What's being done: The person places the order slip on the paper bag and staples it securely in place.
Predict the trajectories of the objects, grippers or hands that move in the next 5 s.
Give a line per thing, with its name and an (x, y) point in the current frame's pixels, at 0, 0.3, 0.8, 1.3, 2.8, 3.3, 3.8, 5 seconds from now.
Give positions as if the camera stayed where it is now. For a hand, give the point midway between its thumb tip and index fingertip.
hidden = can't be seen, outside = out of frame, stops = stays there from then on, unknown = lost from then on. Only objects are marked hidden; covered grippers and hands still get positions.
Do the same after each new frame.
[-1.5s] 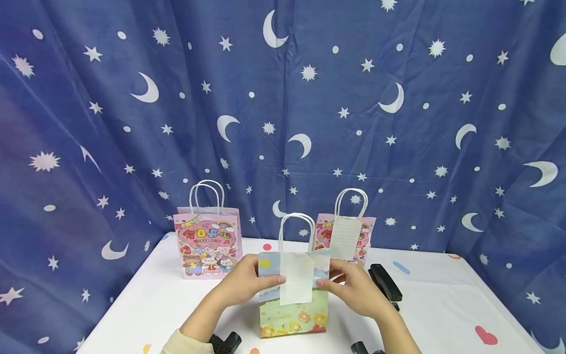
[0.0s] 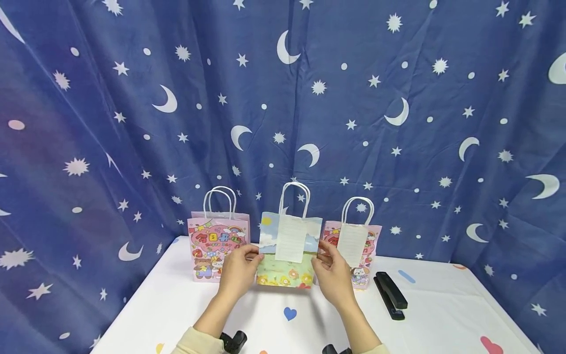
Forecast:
pink cartoon paper bag: (219, 249) (219, 249) (219, 249) (219, 249) (219, 249) (219, 251) (207, 257) (292, 284)
left hand: (262, 254) (260, 253) (261, 256) (261, 258) (190, 250) (196, 252) (178, 259) (255, 290)
right hand: (315, 249) (310, 253) (304, 256) (306, 259) (247, 259) (241, 256) (236, 261) (325, 260)

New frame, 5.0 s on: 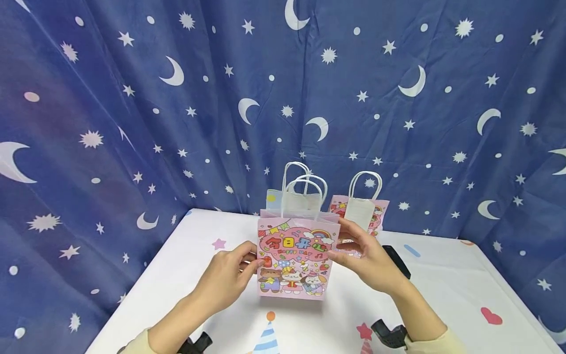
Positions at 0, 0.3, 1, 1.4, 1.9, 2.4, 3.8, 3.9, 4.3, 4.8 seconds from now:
pink cartoon paper bag: (297, 257) (316, 270) (325, 281) stops
left hand: (262, 261) (281, 270) (297, 256) (315, 247) (316, 249) (315, 249) (233, 279) (224, 283) (204, 295) (203, 298)
right hand: (329, 236) (340, 250) (347, 261) (345, 255) stops

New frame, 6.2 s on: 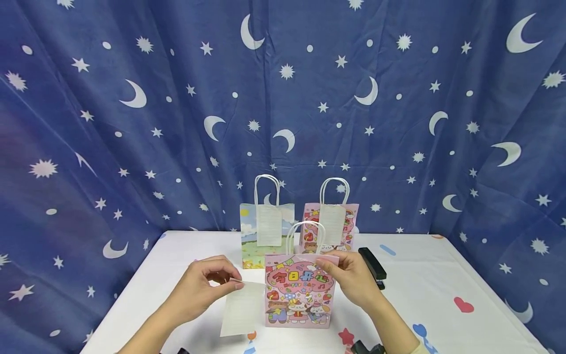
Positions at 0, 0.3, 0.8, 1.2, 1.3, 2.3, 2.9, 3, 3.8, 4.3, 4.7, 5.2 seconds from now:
white order slip: (242, 309) (263, 294) (280, 288) (287, 285) (289, 285) (299, 283) stops
left hand: (242, 283) (258, 272) (272, 261) (281, 259) (283, 258) (295, 259) (294, 259) (293, 259) (289, 258) stops
right hand: (315, 261) (315, 262) (316, 263) (315, 263) (315, 263) (317, 264) (313, 263) (313, 263) (316, 264) (340, 243) (354, 243) (370, 252)

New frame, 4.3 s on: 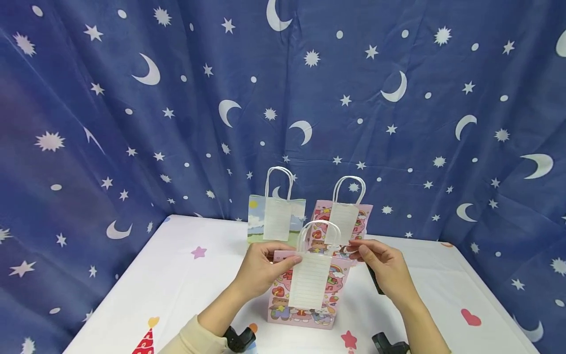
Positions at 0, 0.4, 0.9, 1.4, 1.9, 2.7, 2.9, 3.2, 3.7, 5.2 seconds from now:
black stapler: (375, 279) (375, 279) (375, 279) (378, 271) (376, 270) (394, 244) (398, 239) (396, 237) (390, 237) (324, 248)
right hand: (353, 244) (365, 245) (380, 255) (382, 261) (376, 262) (394, 242) (395, 238) (394, 237) (387, 239) (317, 251)

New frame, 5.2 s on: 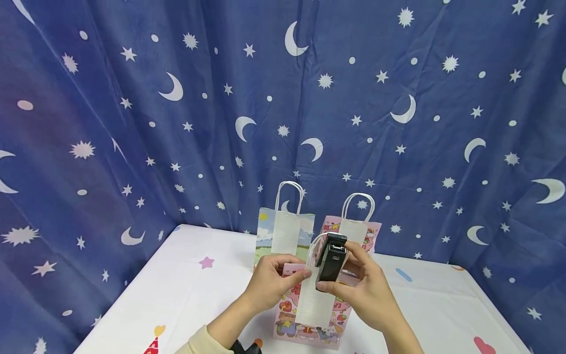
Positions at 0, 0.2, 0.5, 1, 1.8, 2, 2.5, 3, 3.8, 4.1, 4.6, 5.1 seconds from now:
black stapler: (332, 261) (331, 260) (330, 258) (329, 257) (330, 256) (330, 257) (329, 257) (329, 256) (329, 255) (330, 256) (341, 253) (368, 246)
left hand: (309, 272) (309, 272) (309, 271) (309, 271) (314, 268) (321, 275) (322, 275) (323, 274) (322, 273) (319, 275) (313, 273) (313, 276)
right hand: (325, 264) (326, 262) (327, 258) (323, 265) (325, 265) (324, 264) (323, 264) (323, 263) (322, 262) (323, 263) (336, 256) (357, 251)

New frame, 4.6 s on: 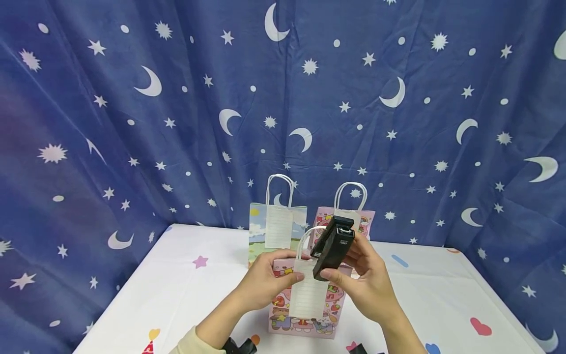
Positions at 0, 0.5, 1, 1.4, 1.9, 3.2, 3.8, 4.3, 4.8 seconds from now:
black stapler: (333, 247) (359, 239) (378, 231) (388, 225) (393, 223) (397, 243) (394, 256) (387, 270) (388, 274)
right hand: (328, 250) (348, 244) (368, 235) (381, 228) (388, 223) (405, 238) (397, 252) (391, 263) (390, 266)

